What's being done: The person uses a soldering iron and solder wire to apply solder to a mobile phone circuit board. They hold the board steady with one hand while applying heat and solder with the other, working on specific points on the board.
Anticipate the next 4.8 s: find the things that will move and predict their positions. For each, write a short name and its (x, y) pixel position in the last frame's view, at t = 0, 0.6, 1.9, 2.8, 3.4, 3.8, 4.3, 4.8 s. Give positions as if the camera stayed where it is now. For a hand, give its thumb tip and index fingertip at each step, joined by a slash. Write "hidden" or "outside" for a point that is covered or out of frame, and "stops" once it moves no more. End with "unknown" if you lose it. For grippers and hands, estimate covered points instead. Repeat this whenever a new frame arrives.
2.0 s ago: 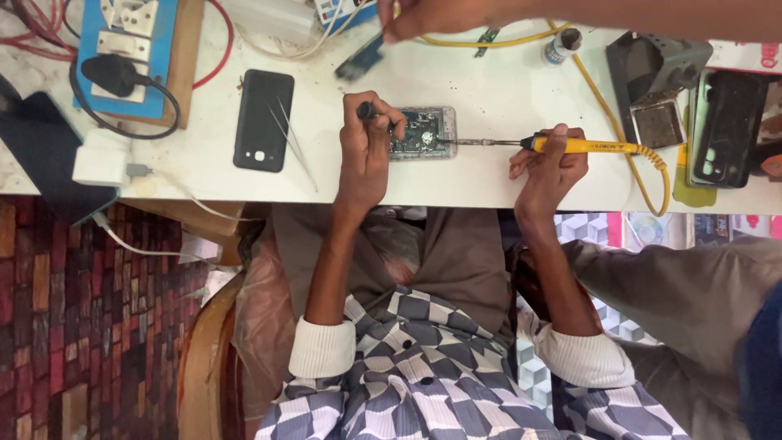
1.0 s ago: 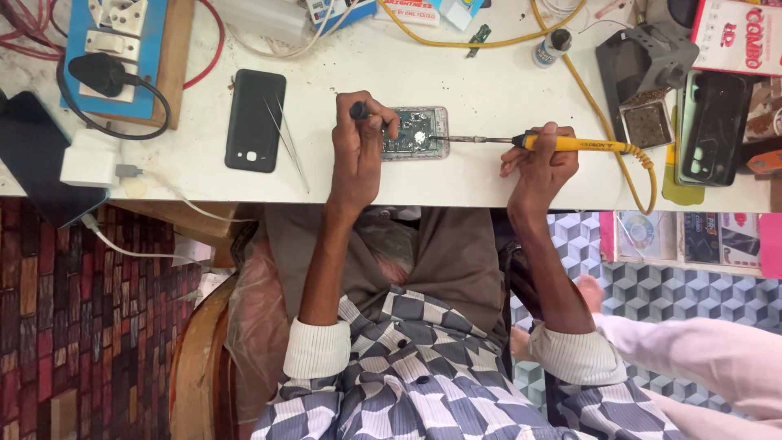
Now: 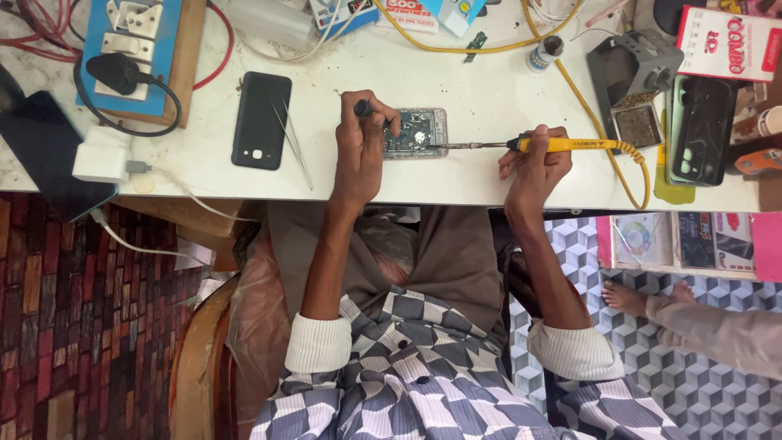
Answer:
yellow soldering iron: (550, 144) (556, 141) (573, 138) (569, 138) (557, 136) (551, 137) (544, 138) (544, 133)
dark-handled screwdriver: (368, 112) hidden hidden hidden (336, 157) (366, 94) (356, 96) (344, 103)
left hand: (377, 111)/(381, 111) (579, 341)/(591, 342) (449, 308)/(447, 303) (464, 298)/(460, 298) (337, 147)/(350, 145) (363, 82)/(377, 87) (355, 88)/(365, 91) (346, 96)/(357, 96)
right hand: (546, 126)/(533, 139) (553, 124)/(536, 134) (579, 119)/(554, 131) (570, 118)/(550, 125) (550, 125)/(533, 123) (549, 123)/(528, 127) (543, 128)/(524, 127) (538, 121)/(524, 124)

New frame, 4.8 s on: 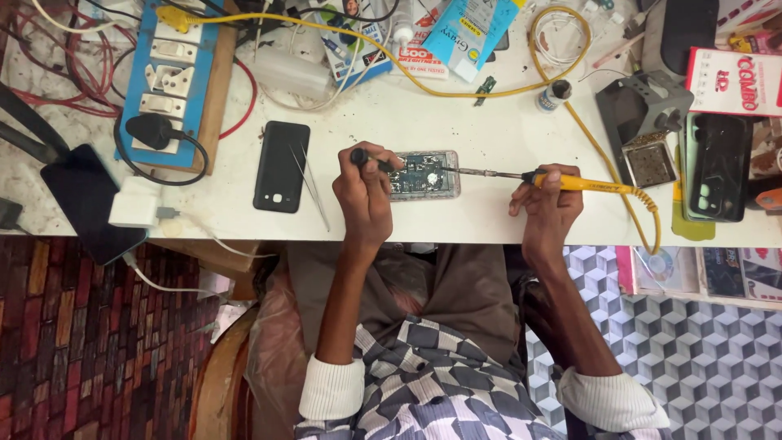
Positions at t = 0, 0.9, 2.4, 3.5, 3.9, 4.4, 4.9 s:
yellow soldering iron: (562, 182) (540, 179) (542, 171) (538, 171) stops
right hand: (556, 172)/(542, 172) (526, 169)/(515, 168) (528, 161)/(516, 162) stops

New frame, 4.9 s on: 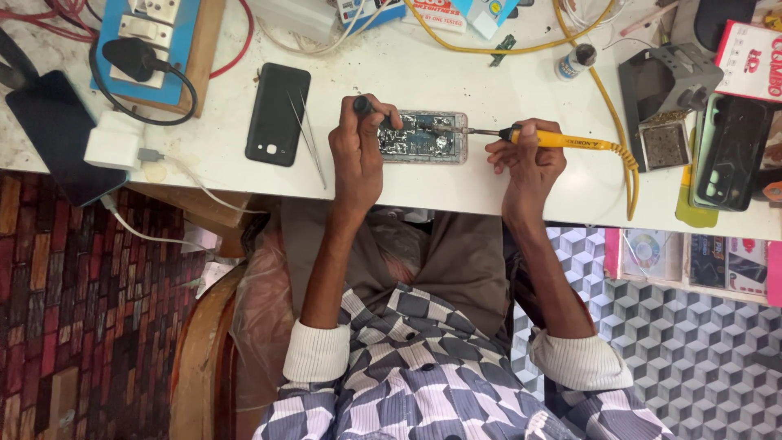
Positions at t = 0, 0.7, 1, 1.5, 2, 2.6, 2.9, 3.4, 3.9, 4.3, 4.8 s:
yellow soldering iron: (544, 138) (543, 138) (546, 137) (545, 137) (542, 136) (545, 137) (546, 137) (545, 137) (547, 136) (545, 132) (562, 138)
right hand: (533, 126)/(520, 127) (531, 127)/(517, 128) (537, 125)/(523, 127) (536, 126)/(523, 127) (531, 125)/(518, 126) (537, 124)/(524, 126) (540, 124)/(527, 127) (536, 124)/(523, 127) (543, 122)/(526, 126) (537, 121)/(523, 122) (554, 127)/(542, 116)

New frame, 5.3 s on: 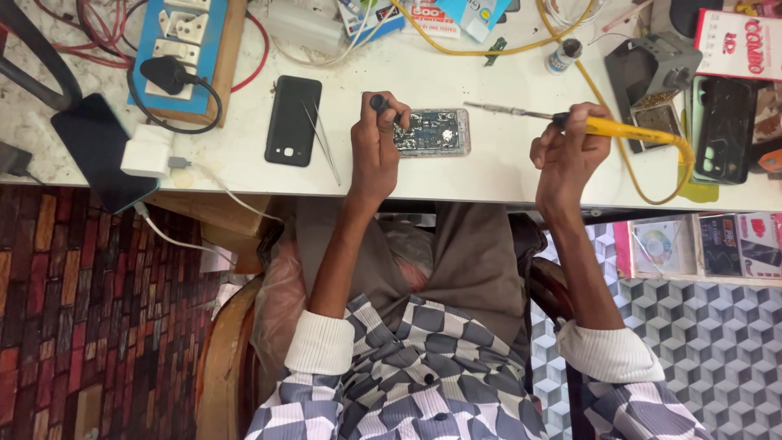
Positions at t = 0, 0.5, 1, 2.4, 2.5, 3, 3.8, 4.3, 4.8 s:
yellow soldering iron: (591, 125) (555, 129) (541, 136) (536, 145) (536, 146) (543, 151) (540, 149) stops
right hand: (585, 108)/(575, 114) (541, 116)/(530, 116) (522, 123)/(515, 125) (515, 132)/(522, 128) (515, 130)/(521, 137) (535, 135)/(527, 141) (528, 133)/(523, 138) stops

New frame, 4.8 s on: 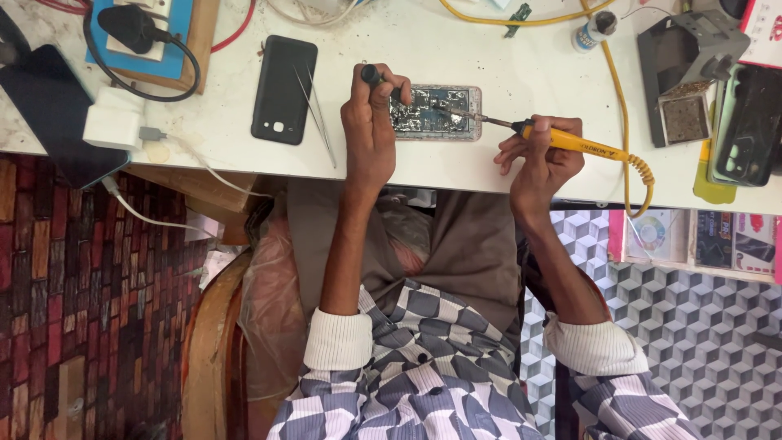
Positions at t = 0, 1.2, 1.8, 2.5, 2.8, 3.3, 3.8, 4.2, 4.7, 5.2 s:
yellow soldering iron: (553, 137) (556, 133) (560, 131) (570, 129) (569, 129) (570, 126) (568, 133) (562, 120) (569, 120) (570, 113)
dark-handled screwdriver: (376, 79) (378, 82) (380, 79) (375, 74) (377, 77) (381, 76) (403, 73) (401, 82) stops
left hand: (382, 77)/(396, 85) (384, 80)/(396, 87) (386, 76)/(396, 87) (382, 71)/(393, 84) (383, 72)/(395, 83) (392, 75)/(398, 86) (409, 65)/(412, 79) (410, 79)/(417, 85) (406, 84)/(410, 97) (407, 77)/(410, 94)
right hand: (544, 121)/(538, 125) (545, 117)/(537, 121) (546, 115)/(539, 119) (566, 110)/(549, 115) (561, 109)/(547, 117) (555, 107)/(543, 120) (546, 112)/(541, 125) (541, 102)/(540, 113) (554, 101)/(549, 119) (558, 93)/(548, 117)

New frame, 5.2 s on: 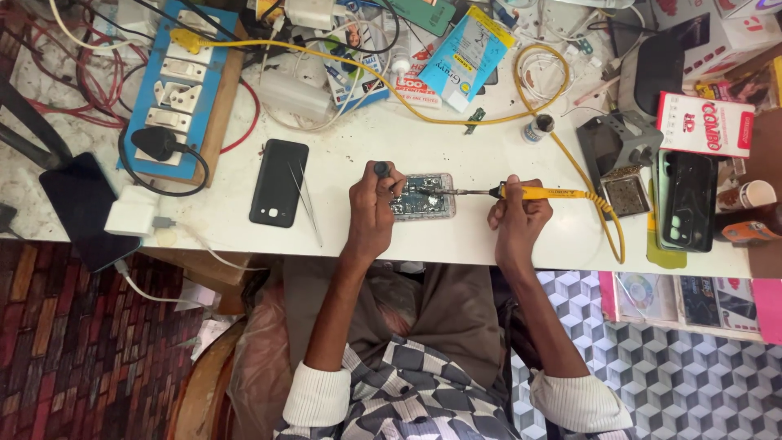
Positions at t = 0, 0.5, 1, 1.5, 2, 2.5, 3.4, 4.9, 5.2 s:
yellow soldering iron: (527, 192) (542, 190) (543, 199) (540, 198) (535, 197) stops
right hand: (514, 177)/(509, 196) (532, 174)/(527, 198) (537, 185)/(528, 200) (533, 186)/(522, 197) (528, 184)/(518, 194) stops

